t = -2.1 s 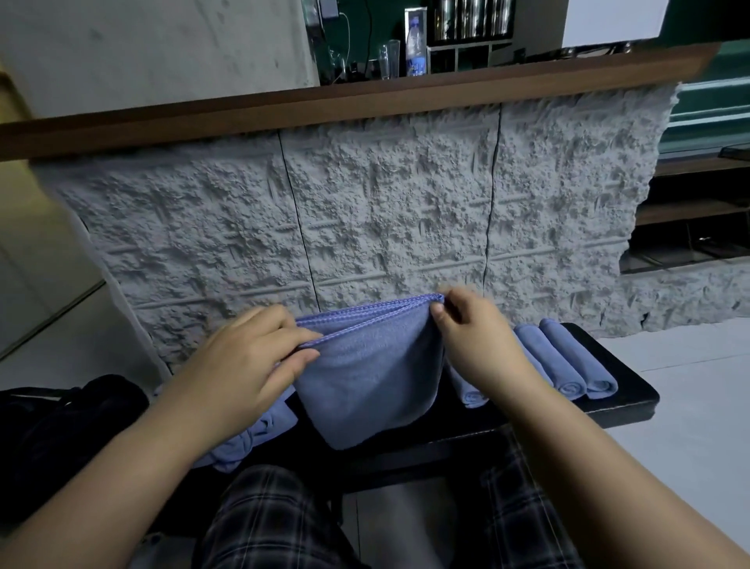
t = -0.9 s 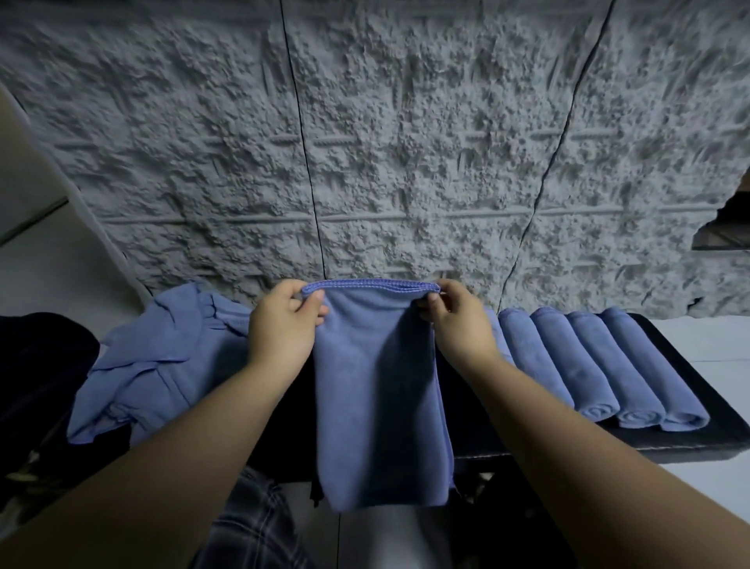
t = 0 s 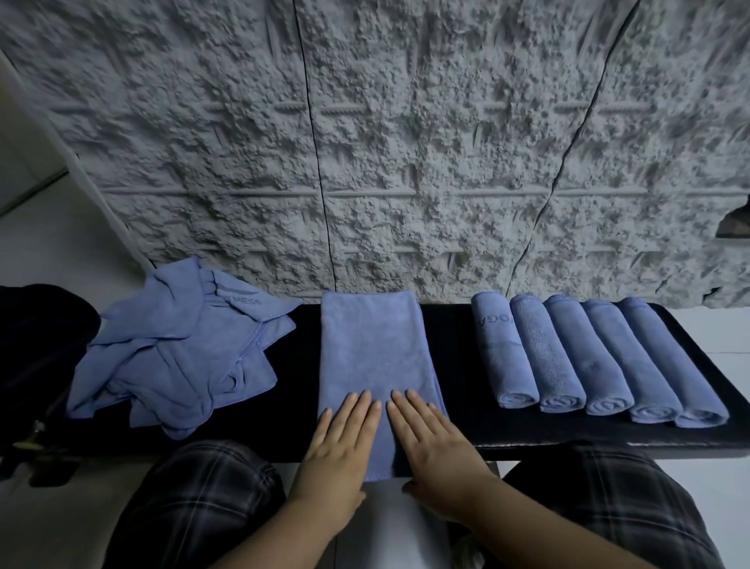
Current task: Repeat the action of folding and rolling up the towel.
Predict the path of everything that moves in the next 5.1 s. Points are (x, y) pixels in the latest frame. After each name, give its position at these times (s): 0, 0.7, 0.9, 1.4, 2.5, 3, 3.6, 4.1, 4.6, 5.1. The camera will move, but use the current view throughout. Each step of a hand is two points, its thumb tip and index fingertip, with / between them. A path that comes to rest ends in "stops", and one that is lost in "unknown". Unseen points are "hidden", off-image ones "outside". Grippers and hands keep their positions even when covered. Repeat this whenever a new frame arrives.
left hand: (356, 543)/(370, 423) (371, 463)/(376, 440) (351, 452)/(357, 445) (322, 410)/(327, 412) (332, 460)/(343, 432) (336, 402)/(347, 404) (319, 443)/(341, 426) (370, 454)/(369, 437) (356, 442)/(361, 412) (349, 425)/(349, 417)
right hand: (402, 540)/(399, 430) (391, 450)/(388, 415) (409, 453)/(409, 440) (413, 418)/(416, 426) (410, 437)/(402, 425) (412, 410)/(403, 401) (432, 431)/(417, 421) (402, 440)/(400, 426) (421, 429)/(409, 421) (417, 407)/(416, 405)

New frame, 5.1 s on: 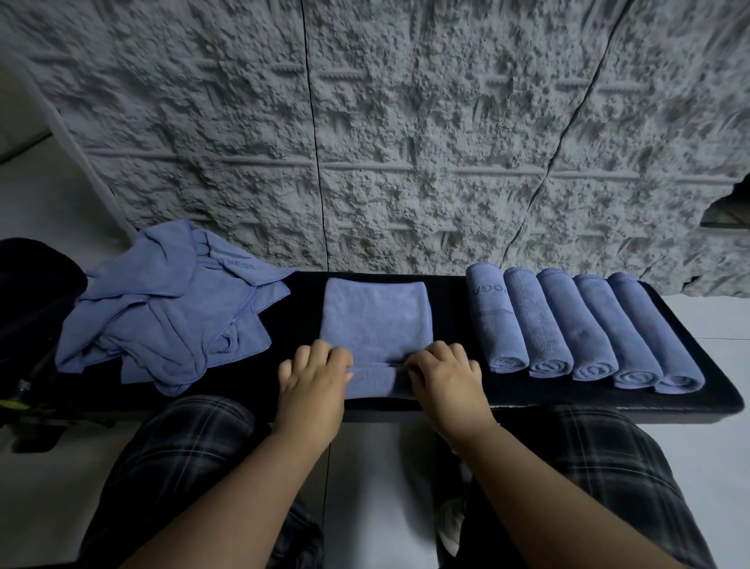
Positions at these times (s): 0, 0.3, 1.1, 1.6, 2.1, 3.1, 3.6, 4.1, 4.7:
blue microfiber towel: (377, 338) (376, 335) (378, 330) (379, 350) (379, 347) (375, 350) (376, 365) (377, 360) (376, 368)
left hand: (343, 386)/(344, 377) (338, 410)/(355, 389) (347, 366)/(356, 345) (341, 362)/(357, 356) (344, 385)/(354, 379) (345, 371)/(352, 359) (337, 360)/(339, 358) (354, 373)/(348, 363) (350, 376)/(354, 353)
right hand: (411, 369)/(410, 368) (423, 388)/(411, 387) (410, 383)/(409, 367) (406, 363)/(415, 374) (417, 380)/(414, 380) (416, 369)/(411, 348) (416, 361)/(418, 357) (407, 387)/(409, 367) (407, 383)/(403, 350)

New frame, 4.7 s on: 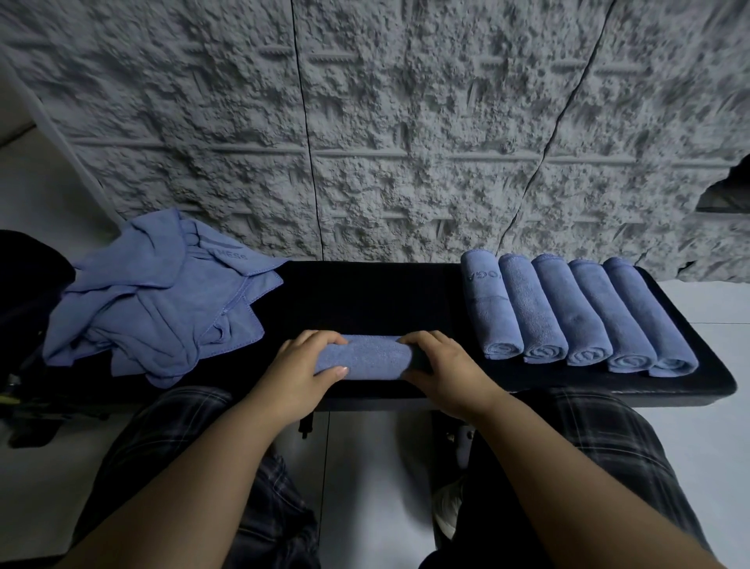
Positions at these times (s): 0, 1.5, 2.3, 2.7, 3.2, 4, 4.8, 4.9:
blue microfiber towel: (370, 357) (365, 352) (409, 337) (463, 278) (585, 257) (658, 295) (652, 303) (652, 303)
left hand: (344, 365)/(348, 342) (342, 364)/(357, 312) (390, 384)/(374, 320) (456, 353)/(443, 283) (545, 372)/(563, 313) (512, 374)/(537, 347) (402, 365)/(409, 333) (359, 365)/(360, 331)
right hand: (402, 371)/(397, 338) (388, 347)/(383, 311) (390, 360)/(387, 355) (455, 300)/(455, 310) (600, 292)/(598, 296) (685, 324)/(675, 344) (583, 321)/(633, 339) (539, 324)/(582, 328)

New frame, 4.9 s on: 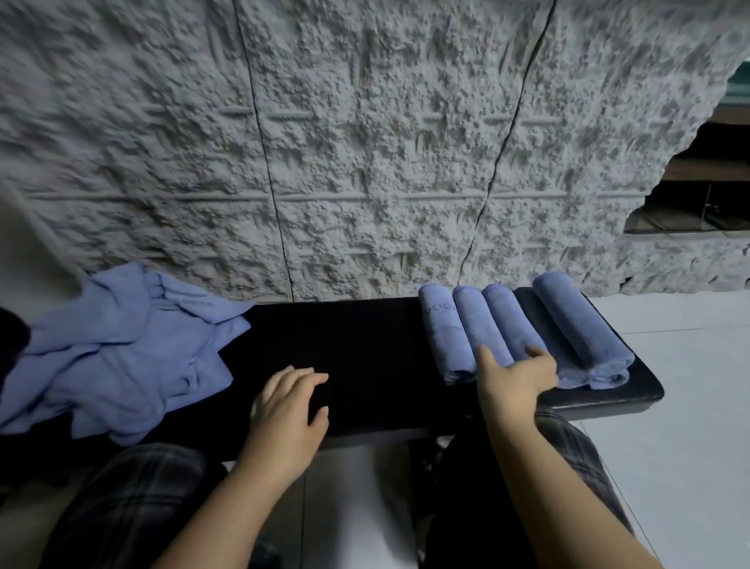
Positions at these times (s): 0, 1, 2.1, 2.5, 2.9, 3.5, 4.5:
blue microfiber towel: (143, 364) (148, 356) (192, 358) (190, 362) (178, 366) (57, 460) hidden
left hand: (325, 404)/(324, 370) (155, 399)/(140, 394) (175, 381)/(158, 359) (199, 396)/(186, 404) (277, 411)/(282, 424) unknown
right hand: (486, 350)/(524, 351) (440, 364)/(451, 355) (382, 408)/(382, 388) (374, 414)/(374, 396) (277, 452)/(284, 367) (28, 390)/outside unknown

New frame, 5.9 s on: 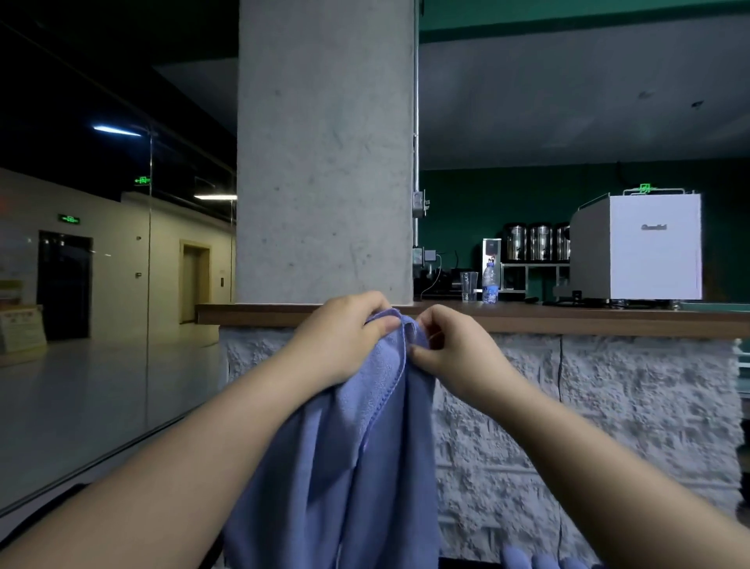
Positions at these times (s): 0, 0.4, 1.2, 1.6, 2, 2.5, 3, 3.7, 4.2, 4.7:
blue microfiber towel: (352, 458) (363, 425) (387, 511) (434, 523) (382, 508) (423, 540) (432, 542) (423, 562) (432, 538) (426, 520)
left hand: (398, 313)/(391, 325) (347, 250)/(349, 266) (348, 355)/(355, 344) (396, 400)/(402, 411) (382, 390)/(388, 399) (380, 424)/(383, 408) (394, 432)/(406, 434) (430, 447)/(424, 456) (442, 422)/(450, 424) (384, 460)/(382, 445)
right hand: (407, 347)/(414, 343) (420, 390)/(440, 387) (403, 392)/(430, 411) (403, 402)/(399, 420) (390, 468)/(385, 439) (428, 422)/(432, 460) (429, 436)/(424, 468) (431, 456)/(402, 469) (440, 424)/(426, 452) (527, 402)/(516, 405)

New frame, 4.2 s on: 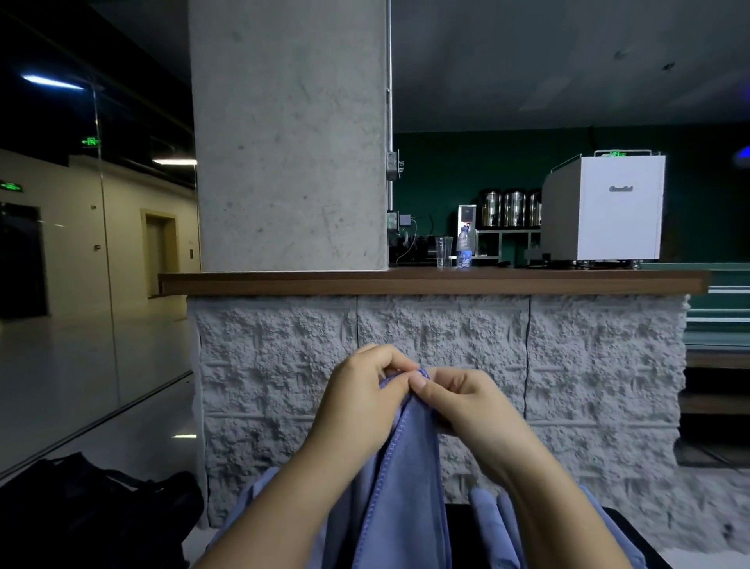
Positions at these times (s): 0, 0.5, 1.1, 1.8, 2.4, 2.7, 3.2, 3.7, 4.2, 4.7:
blue microfiber towel: (401, 481) (397, 468) (390, 469) (392, 481) (363, 487) (377, 484) (376, 479) (404, 510) (417, 502) (408, 516)
left hand: (411, 374)/(419, 375) (356, 415)/(354, 401) (308, 381)/(296, 380) (291, 400)/(272, 409) (274, 388)/(255, 405) (279, 391)/(260, 406) (270, 394)/(265, 402) (327, 382)/(334, 382) (407, 398)/(409, 411) (409, 391)/(388, 399)
right hand: (409, 375)/(395, 402) (495, 354)/(484, 357) (510, 369)/(509, 390) (507, 377)/(485, 399) (482, 398)/(494, 417) (488, 393)/(491, 414) (503, 390)/(497, 405) (494, 393)/(487, 414) (410, 386)/(418, 404) (393, 397)/(410, 408)

